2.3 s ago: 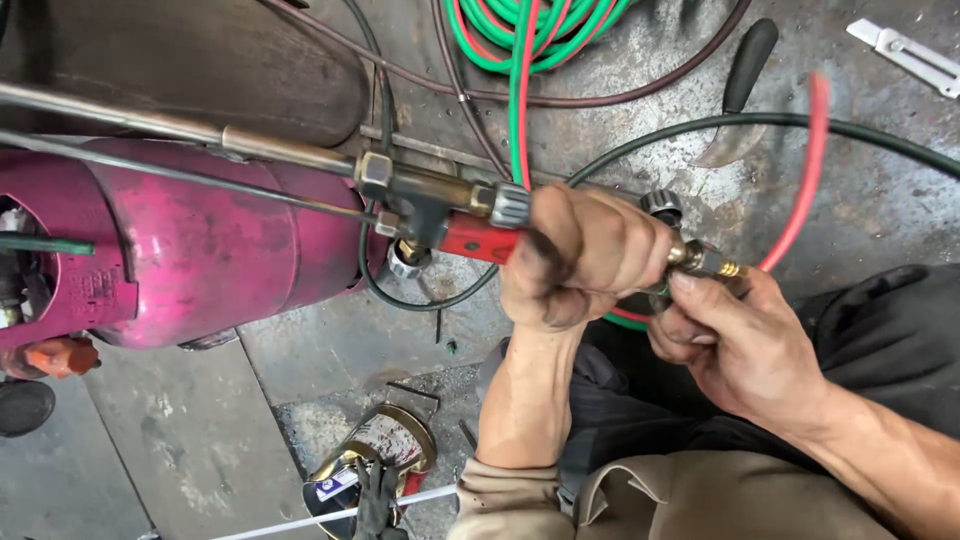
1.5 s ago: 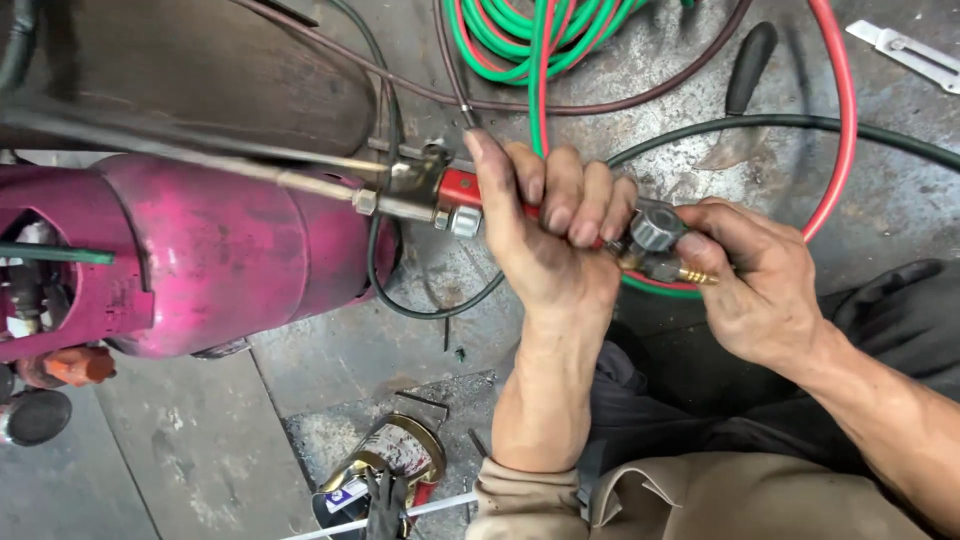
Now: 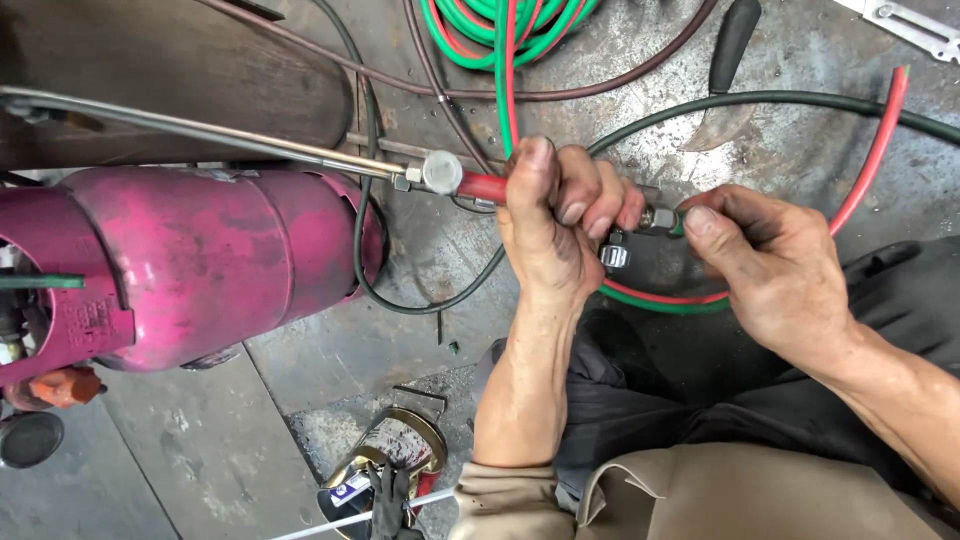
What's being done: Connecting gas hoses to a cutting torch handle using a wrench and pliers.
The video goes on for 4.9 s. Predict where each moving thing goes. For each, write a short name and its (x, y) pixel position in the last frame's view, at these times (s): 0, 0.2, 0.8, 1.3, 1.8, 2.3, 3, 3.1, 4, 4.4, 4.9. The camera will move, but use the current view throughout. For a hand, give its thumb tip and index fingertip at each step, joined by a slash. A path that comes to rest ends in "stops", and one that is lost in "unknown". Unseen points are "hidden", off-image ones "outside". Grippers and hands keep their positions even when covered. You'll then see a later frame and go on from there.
cutting torch with red handle: (450, 179) (465, 202) (487, 152) (400, 206) (454, 256) (474, 126) (462, 167) (466, 176) (440, 143) (405, 170) (378, 150)
green and red twin gas hose: (506, 90) (510, 84) (500, 77) (503, 71) (509, 65) (522, 57) (508, 46) (511, 42) (512, 37) (507, 26) (507, 49)
left hand: (531, 141)/(552, 199) (565, 176)/(560, 211) (607, 166)/(589, 178) (397, 173)/(492, 206) (534, 275)/(574, 306) (489, 202)/(600, 169) (546, 162)/(548, 208) (548, 195)/(543, 229) (444, 119)/(523, 170) (411, 170)/(509, 197) (368, 177)/(469, 218)
right hand: (690, 214)/(680, 228) (698, 220)/(676, 235) (685, 221)/(666, 260) (653, 247)/(650, 225) (679, 276)/(677, 304) (662, 261)/(644, 288) (696, 271)/(672, 277) (690, 269)/(670, 285) (668, 252)/(670, 245) (681, 260)/(677, 217) (644, 298)/(643, 322)

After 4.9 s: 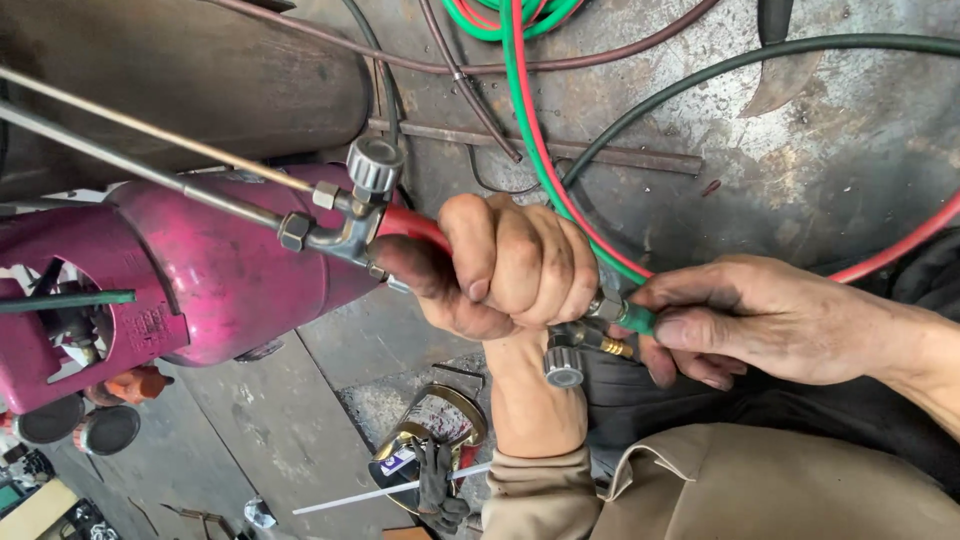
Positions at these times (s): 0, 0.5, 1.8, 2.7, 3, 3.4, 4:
cutting torch with red handle: (378, 225) (401, 210) (402, 180) (393, 185) (405, 214) (433, 187) (443, 267)
green and red twin gas hose: (518, 78) (510, 105) (480, 96) (483, 57) (467, 70) (457, 34) (447, 30)
left hand: (369, 252)/(470, 283) (409, 234)/(486, 278) (431, 152)/(467, 160) (452, 167)/(485, 167) (435, 195)/(489, 203) (440, 202)/(526, 203) (445, 308)/(544, 300)
right hand: (662, 334)/(662, 353) (646, 348)/(631, 379) (633, 306)/(625, 254) (637, 244)/(631, 221) (654, 225)/(649, 191) (671, 218)/(661, 189) (700, 245)/(690, 255)

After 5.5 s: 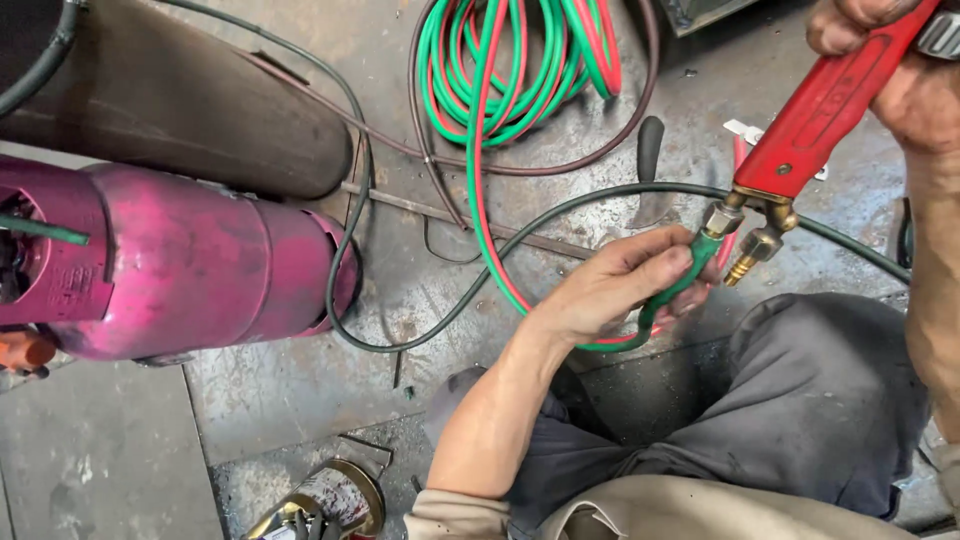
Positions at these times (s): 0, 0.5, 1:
cutting torch with red handle: hidden (811, 164) (821, 313)
green and red twin gas hose: (477, 127) (481, 133) (480, 152)
left hand: (685, 257)/(713, 276) (677, 298)/(686, 316) (679, 366)/(689, 369)

